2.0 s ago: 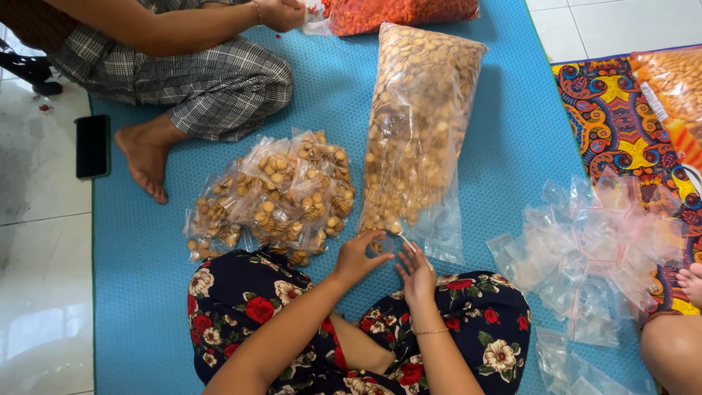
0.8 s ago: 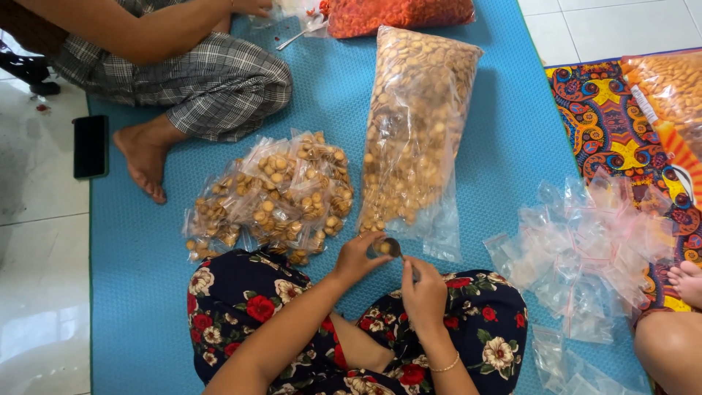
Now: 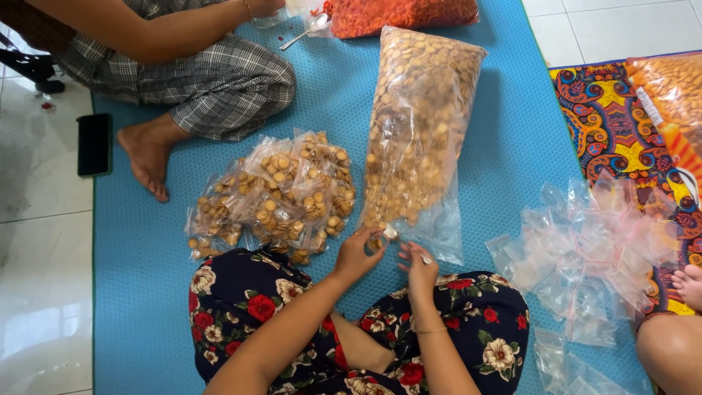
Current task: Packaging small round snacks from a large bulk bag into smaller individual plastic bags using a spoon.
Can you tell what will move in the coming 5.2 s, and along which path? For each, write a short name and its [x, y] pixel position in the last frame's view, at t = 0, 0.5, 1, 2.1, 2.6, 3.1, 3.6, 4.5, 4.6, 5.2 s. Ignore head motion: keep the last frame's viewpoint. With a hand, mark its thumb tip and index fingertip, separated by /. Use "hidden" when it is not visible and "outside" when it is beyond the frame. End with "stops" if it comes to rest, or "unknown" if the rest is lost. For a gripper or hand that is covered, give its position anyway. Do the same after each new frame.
metal spoon: [406, 242] [408, 243] [420, 253] [411, 228] [404, 233] stops
small clear plastic bag: [375, 241] [374, 243] [377, 241] [375, 241] [381, 246] [386, 257] [391, 263] [314, 237] [299, 229] [312, 220]
left hand: [385, 249]/[382, 231] [384, 248]/[382, 231] [388, 250]/[382, 229] [382, 237]/[384, 234] [379, 235]/[384, 233] [386, 244]/[389, 243] [390, 254]/[391, 248] [310, 226]/[314, 227] [285, 222]/[288, 217] [321, 221]/[320, 208]
right hand: [414, 247]/[409, 244] [418, 249]/[412, 242] [432, 259]/[424, 252] [407, 240]/[405, 226] [409, 256]/[404, 228] [384, 255]/[389, 257] [392, 249]/[392, 250] [402, 243]/[396, 254] [394, 250]/[392, 256] [480, 254]/[479, 248]

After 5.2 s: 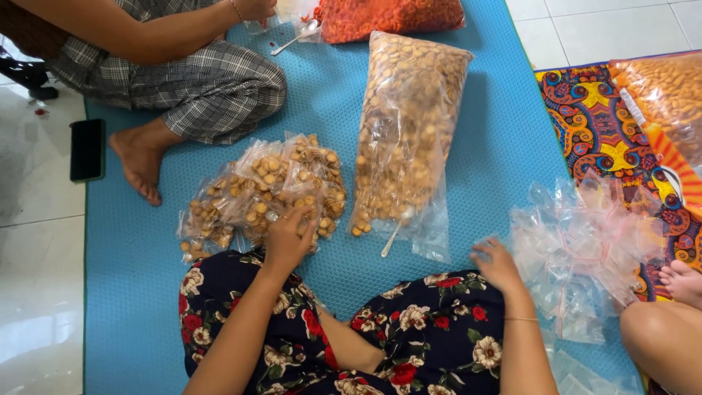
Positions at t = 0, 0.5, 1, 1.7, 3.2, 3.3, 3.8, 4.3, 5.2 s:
small clear plastic bag: [304, 223] [302, 226] [297, 237] [297, 237] [297, 237] [297, 237] [297, 237] hidden hidden
small clear plastic bag: hidden hidden [462, 268] [386, 267] [383, 282] [382, 283] [378, 271] [367, 259] [363, 255]
small clear plastic bag: hidden hidden [488, 248] [509, 243] [491, 204] stops
left hand: [312, 224]/[311, 211] [319, 227]/[318, 215] [357, 248]/[355, 236] [380, 278]/[379, 266] [386, 305]/[393, 267] [389, 302]/[393, 266] [381, 290]/[383, 258] [375, 274]/[371, 246] [371, 266]/[366, 240]
right hand: [471, 254]/[471, 249] [488, 246]/[503, 237] [492, 254]/[508, 252] [527, 257]/[544, 247] [388, 277]/[394, 285] [388, 280]/[393, 282] [388, 271]/[391, 261] [385, 249]/[396, 234] [404, 256]/[408, 246]

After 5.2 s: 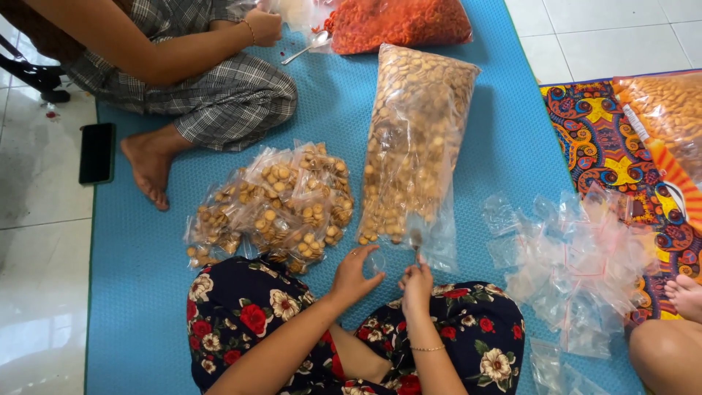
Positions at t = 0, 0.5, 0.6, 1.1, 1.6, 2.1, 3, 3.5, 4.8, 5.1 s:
metal spoon: [417, 248] [402, 251] [400, 251] [413, 258] [418, 256] [416, 277] [419, 258] [400, 257] [411, 272] [409, 269]
right hand: [414, 266]/[418, 255] [400, 262]/[406, 252] [402, 261]/[406, 250] [424, 266]/[419, 260] [431, 269]/[425, 262] [433, 287]/[423, 281] [433, 276]/[431, 265] [410, 274]/[405, 263] [437, 289]/[425, 280] [428, 287]/[419, 277]

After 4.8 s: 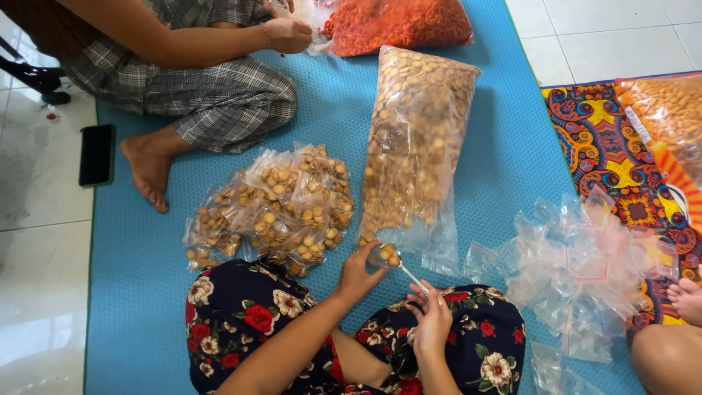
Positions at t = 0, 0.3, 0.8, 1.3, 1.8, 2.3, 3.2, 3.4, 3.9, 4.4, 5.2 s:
metal spoon: [408, 273] [406, 271] [399, 268] [403, 263] [411, 258] [405, 250] [411, 266] [409, 267] [409, 264] [424, 252] [404, 254]
right hand: [434, 291]/[423, 281] [425, 289]/[416, 278] [411, 295]/[409, 281] [420, 292]/[417, 278] [425, 276]/[420, 265] [416, 263]/[411, 252] [434, 288]/[423, 276] [432, 290]/[421, 278] [429, 291]/[419, 278] [422, 271]/[426, 260] [415, 272]/[405, 264]

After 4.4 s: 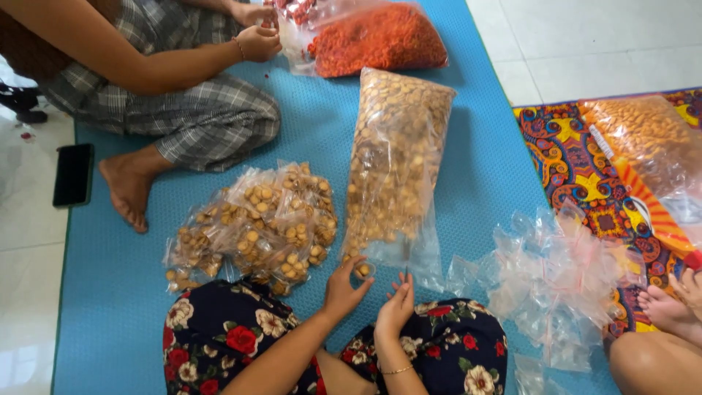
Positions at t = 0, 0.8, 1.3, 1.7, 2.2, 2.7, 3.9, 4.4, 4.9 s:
metal spoon: [406, 266] [387, 268] [388, 270] [396, 281] [389, 284] [395, 265] [382, 257] stops
small clear plastic bag: [362, 270] [363, 269] [364, 269] [364, 269] [364, 267] [362, 265] [370, 290] stops
left hand: [371, 281]/[364, 257] [373, 279]/[362, 255] [372, 280]/[363, 256] [373, 281]/[364, 255] [375, 281]/[361, 253] [371, 279]/[357, 252] [371, 277]/[374, 275] [373, 284]/[374, 281] [368, 292]/[367, 291]
right hand: [405, 285]/[408, 273] [398, 285]/[389, 277] [403, 289]/[391, 282] [417, 304]/[406, 296] [405, 308]/[397, 298] [410, 286]/[405, 274] [384, 284]/[382, 282] [380, 285]/[380, 282] [385, 289]/[383, 282]

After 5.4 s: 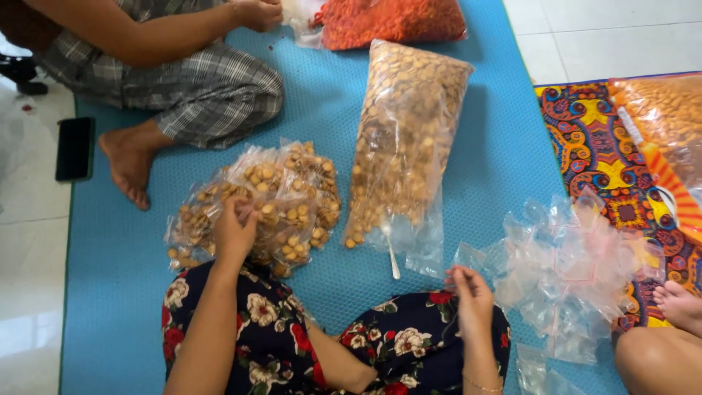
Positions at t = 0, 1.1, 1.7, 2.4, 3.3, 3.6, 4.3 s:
metal spoon: [391, 248] [391, 248] [391, 248] [391, 248] [391, 248] [387, 249] [369, 262]
small clear plastic bag: [248, 211] [290, 219] hidden hidden hidden hidden hidden
small clear plastic bag: [471, 261] [476, 256] [377, 279] [376, 281] [370, 277] stops
left hand: [256, 215]/[246, 202] [313, 229]/[290, 210] [372, 277]/[376, 273] [375, 298]/[386, 280] [373, 288]/[375, 263] [372, 285]/[375, 264] [373, 279]/[370, 259]
right hand: [458, 275]/[454, 268] [475, 261]/[483, 265] [387, 290]/[395, 271] [380, 311]/[374, 292] [391, 281]/[394, 259] [390, 267]/[400, 252] [387, 286]/[383, 268]

